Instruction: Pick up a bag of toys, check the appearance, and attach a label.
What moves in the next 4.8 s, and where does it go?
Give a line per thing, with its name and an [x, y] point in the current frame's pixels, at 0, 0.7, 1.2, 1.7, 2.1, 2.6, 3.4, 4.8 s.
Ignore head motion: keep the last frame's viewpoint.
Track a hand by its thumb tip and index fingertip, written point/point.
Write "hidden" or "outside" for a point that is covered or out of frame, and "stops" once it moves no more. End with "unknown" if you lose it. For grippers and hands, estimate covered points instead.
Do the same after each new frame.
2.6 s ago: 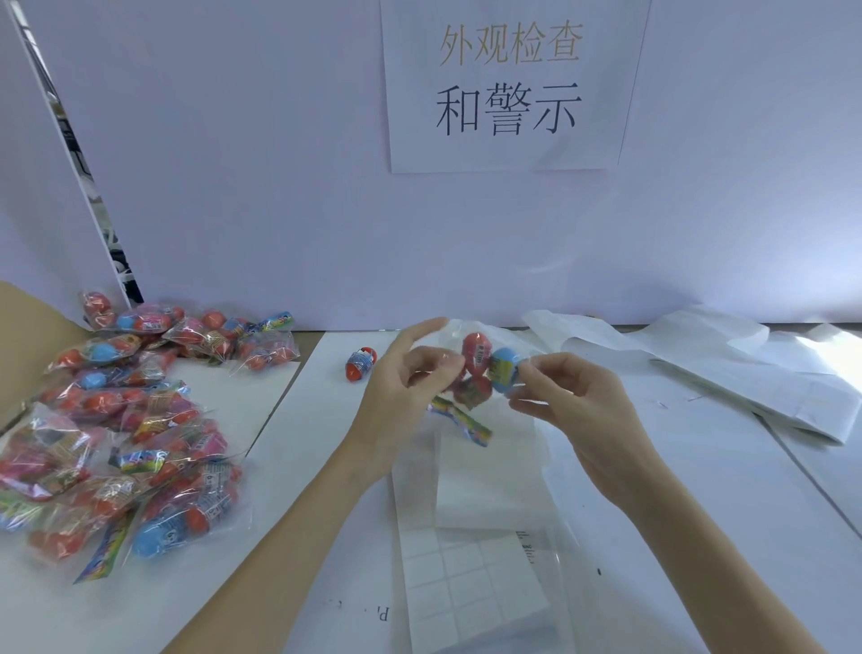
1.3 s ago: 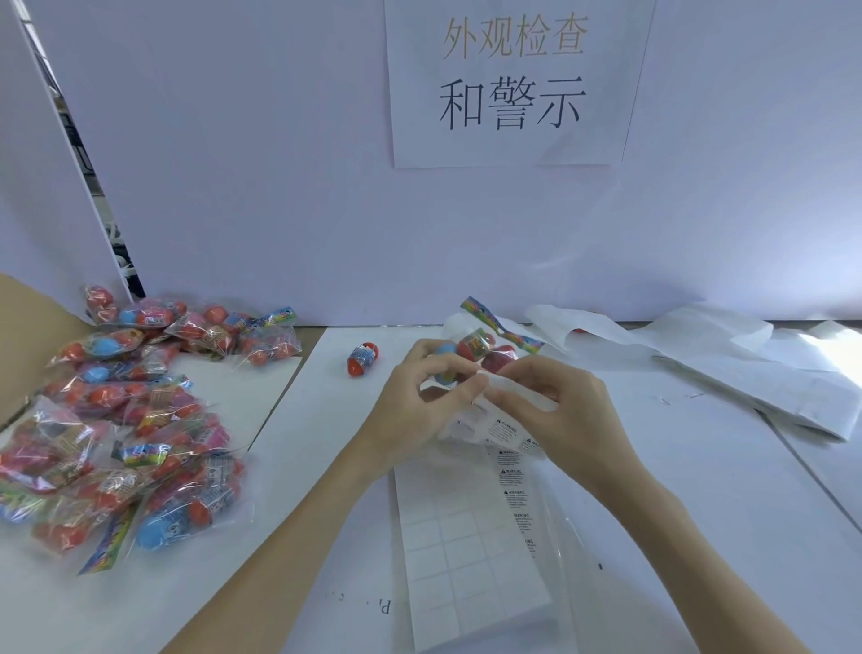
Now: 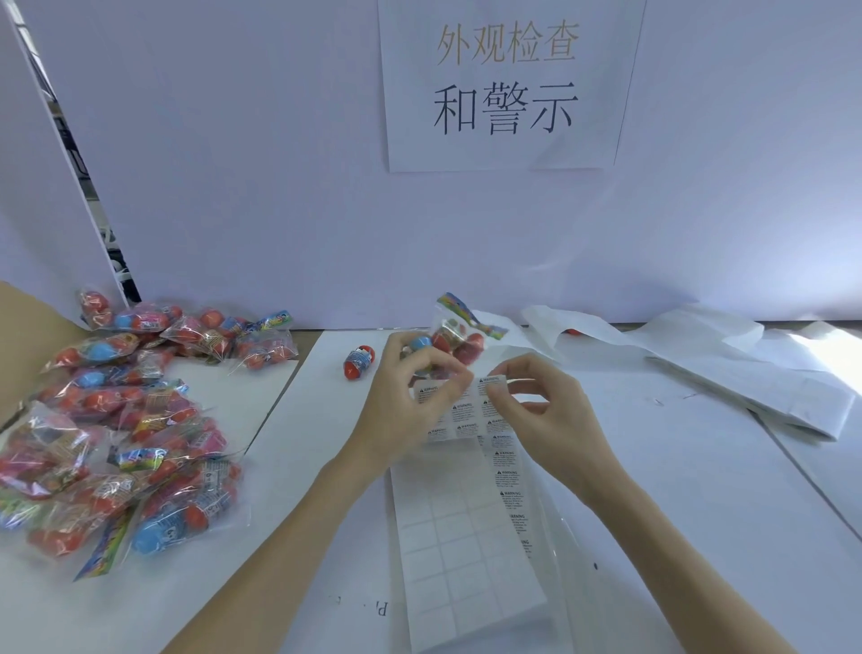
clear bag of toy eggs: [455, 337] [460, 357] [458, 357] [440, 330] [458, 337] [480, 351] [470, 342] hidden
long white label strip: [465, 409] [467, 419] [466, 416] [464, 397] [469, 420] [470, 441] stops
small white warning sticker: hidden hidden hidden [521, 353] [509, 363] [491, 381] [476, 371] hidden
left hand: [469, 375]/[464, 369] [462, 381]/[465, 394] [459, 380]/[461, 394] [423, 342]/[454, 335] [467, 386]/[465, 328] [486, 385]/[488, 346] [470, 364]/[471, 337] [426, 357]/[428, 333]
right hand: [492, 383]/[494, 384] [489, 399]/[478, 390] [487, 395]/[480, 395] [528, 358]/[520, 345] [523, 366]/[519, 339] [501, 377]/[514, 352] [494, 362]/[496, 356] [640, 302]/[618, 236]

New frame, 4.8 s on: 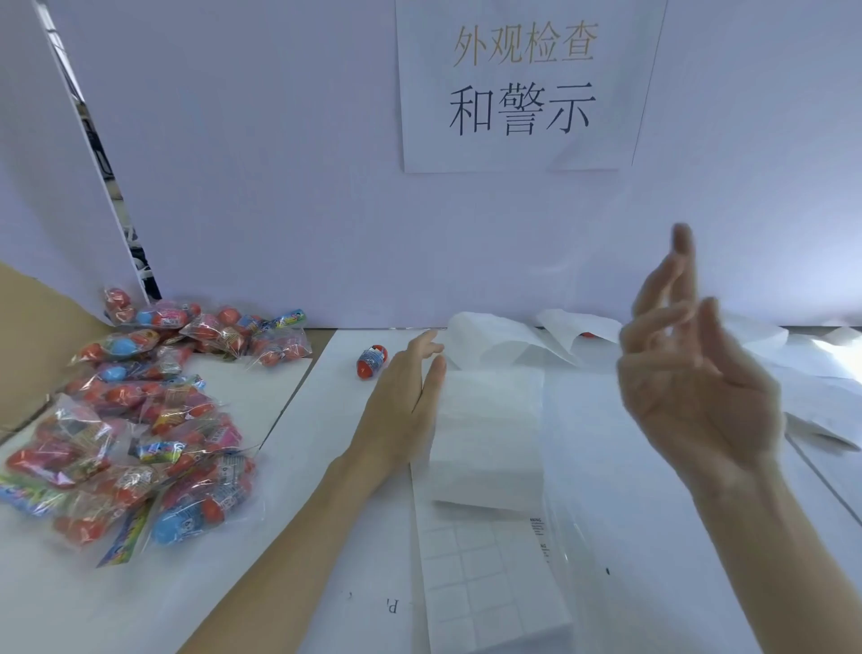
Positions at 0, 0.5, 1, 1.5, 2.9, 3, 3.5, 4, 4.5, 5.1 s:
clear bag of toy eggs: [280, 344] [280, 344] [291, 342] [330, 331] [495, 412] [496, 411] [494, 389] [490, 407] [471, 399] [492, 412]
left hand: [438, 358]/[441, 334] [320, 365]/[287, 337] [325, 369]/[288, 351] [345, 348]/[325, 324] [476, 374]/[472, 381] [476, 374]/[471, 381] [450, 365]/[450, 386] [452, 347]/[453, 382] [439, 338]/[447, 361] [475, 360]/[482, 365]
right hand: [657, 305]/[635, 238] [508, 381]/[474, 376] [490, 400]/[463, 403] [487, 400]/[464, 409] [507, 371]/[486, 402] [511, 369]/[486, 405] [510, 366]/[505, 375] [529, 358]/[490, 379] [494, 387]/[486, 380] [509, 371]/[515, 386]

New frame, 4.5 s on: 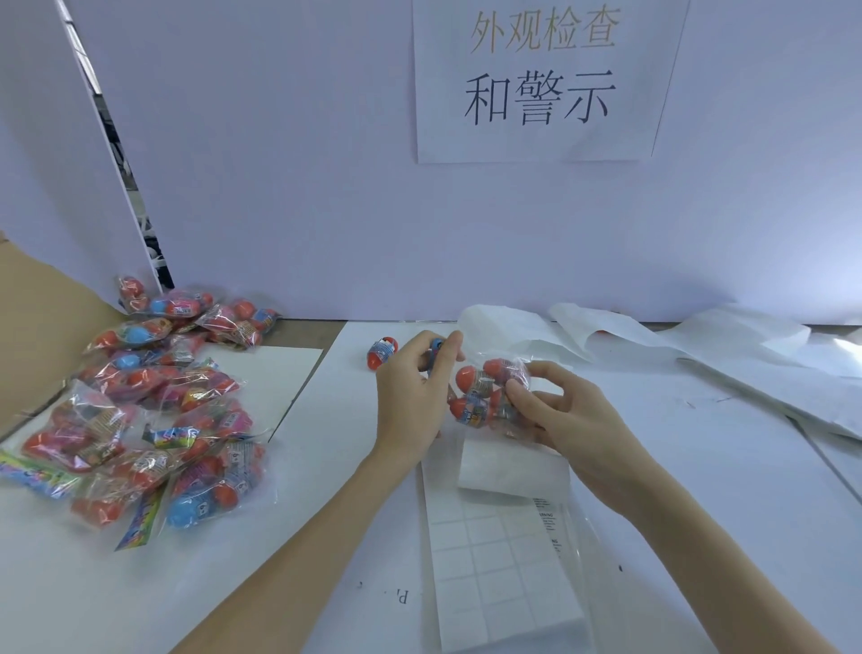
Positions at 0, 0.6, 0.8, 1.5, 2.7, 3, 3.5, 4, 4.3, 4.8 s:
clear bag of toy eggs: [485, 392] [507, 406] [509, 390] [512, 394] [520, 393] [507, 385] [521, 353] [511, 389] [522, 395] [522, 370]
left hand: [451, 331]/[459, 354] [488, 353]/[494, 358] [479, 344]/[477, 361] [480, 351]/[489, 349] [472, 342]/[474, 359] [462, 328]/[461, 338] [468, 339]/[462, 359] [468, 353]/[472, 359] [472, 361]/[478, 370] [480, 365]/[484, 372]
right hand: [507, 382]/[499, 374] [524, 365]/[529, 380] [550, 344]/[531, 350] [542, 350]/[528, 357] [549, 344]/[508, 368] [549, 348]/[541, 411] [548, 362]/[539, 328] [537, 356]/[524, 354] [547, 367]/[536, 369] [557, 387]/[544, 380]

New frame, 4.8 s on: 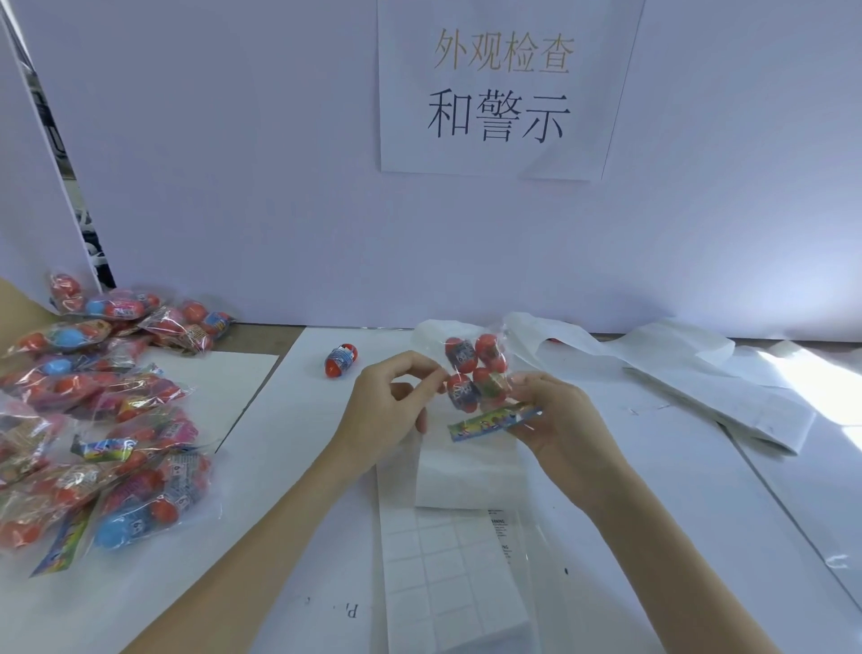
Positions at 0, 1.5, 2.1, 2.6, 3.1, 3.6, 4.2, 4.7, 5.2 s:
clear bag of toy eggs: [478, 379] [464, 361] [466, 368] [454, 369] [422, 358] [414, 361] [462, 382] [434, 374] [433, 365]
long white label strip: [470, 458] [470, 458] [470, 458] [470, 458] [470, 458] [478, 445] [490, 443] [464, 412] [465, 411]
left hand: [438, 373]/[441, 381] [447, 366]/[432, 344] [443, 387]/[433, 354] [427, 401]/[424, 353] [446, 348]/[435, 341] [422, 341]/[393, 292] [489, 470]/[490, 418] [458, 389]/[458, 382] [437, 378]/[436, 399]
right hand: [512, 395]/[499, 389] [487, 377]/[483, 360] [494, 400]/[482, 374] [475, 397]/[469, 373] [490, 378]/[467, 351] [467, 410]/[482, 417] [518, 365]/[489, 408] [464, 393]/[465, 374] [472, 393]/[464, 372]

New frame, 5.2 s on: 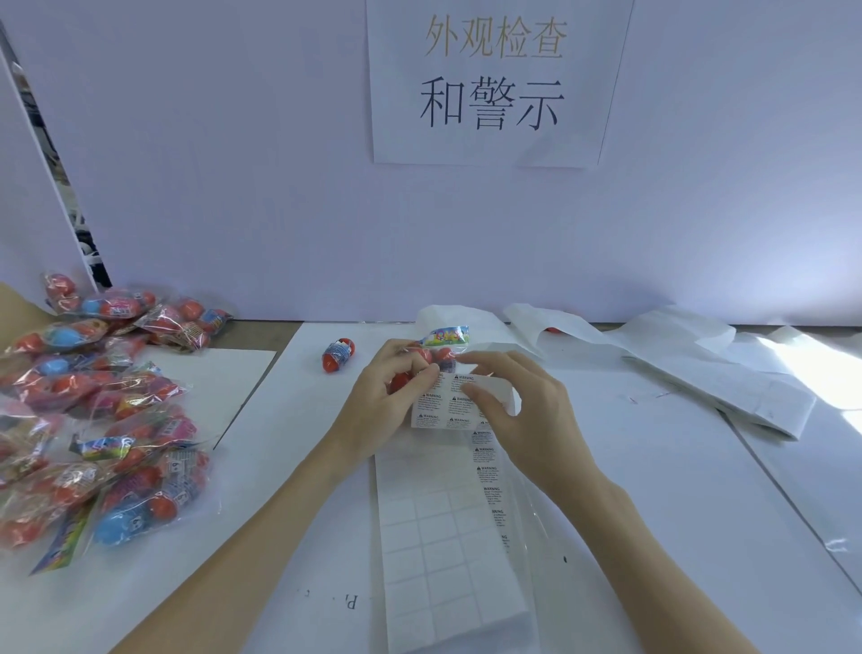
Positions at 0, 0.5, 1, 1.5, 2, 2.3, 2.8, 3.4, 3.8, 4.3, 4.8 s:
clear bag of toy eggs: [430, 357] [431, 358] [424, 357] [404, 354] [430, 360] [433, 362] [426, 360] [440, 353] [447, 355] [447, 368] hidden
long white label strip: [459, 402] [455, 404] [455, 398] [459, 450] stops
small white warning sticker: hidden hidden [508, 345] [486, 359] [457, 385] [456, 391] [449, 383] [461, 380] [466, 385] [460, 388] hidden
left hand: [434, 370]/[433, 391] [434, 371]/[430, 394] [430, 365]/[430, 389] [392, 328]/[426, 331] [427, 378]/[450, 340] [437, 378]/[455, 346] [436, 375]/[448, 339] [452, 371]/[458, 331] [457, 375]/[464, 337] [426, 334]/[426, 297] [239, 375]/[196, 357]
right hand: [469, 385]/[461, 364] [466, 385]/[471, 374] [511, 347]/[512, 348] [502, 363]/[497, 326] [476, 381]/[476, 353] [472, 386]/[473, 356] [497, 372]/[488, 365] [472, 372]/[469, 369] [470, 366]/[464, 373] [470, 382]/[470, 388] [549, 344]/[598, 294]

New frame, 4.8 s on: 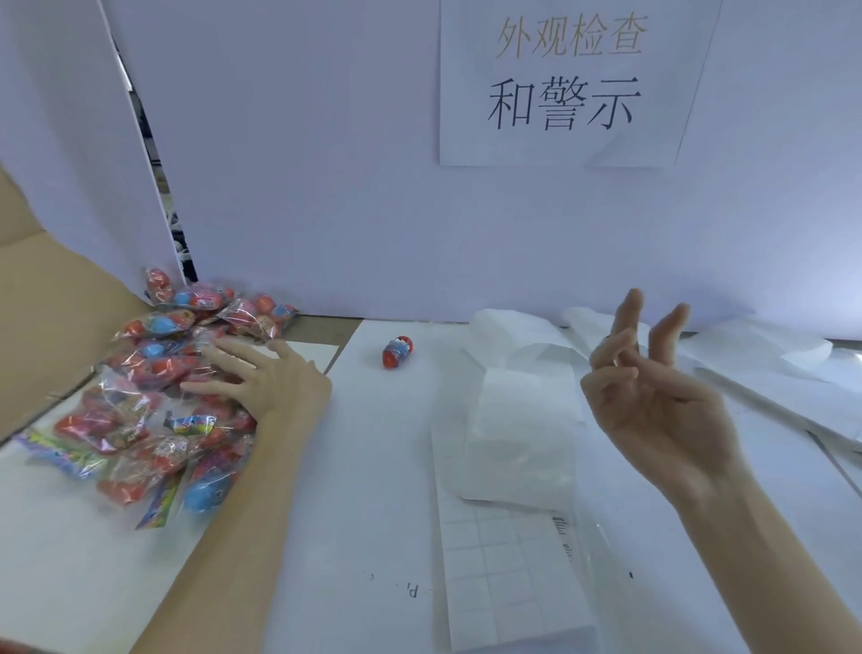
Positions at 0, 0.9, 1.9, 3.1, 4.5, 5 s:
clear bag of toy eggs: [213, 380] [520, 368] [538, 403] [552, 429] [532, 394] [540, 402]
left hand: [306, 366]/[269, 347] [517, 383]/[516, 325] [513, 368]/[492, 373] [522, 371]/[527, 377] [482, 346]/[490, 355] [488, 351]/[488, 367]
right hand: [622, 350]/[681, 300] [564, 346]/[524, 349] [552, 365]/[544, 376] [540, 367]/[530, 389] [582, 340]/[533, 396] [592, 342]/[527, 372]

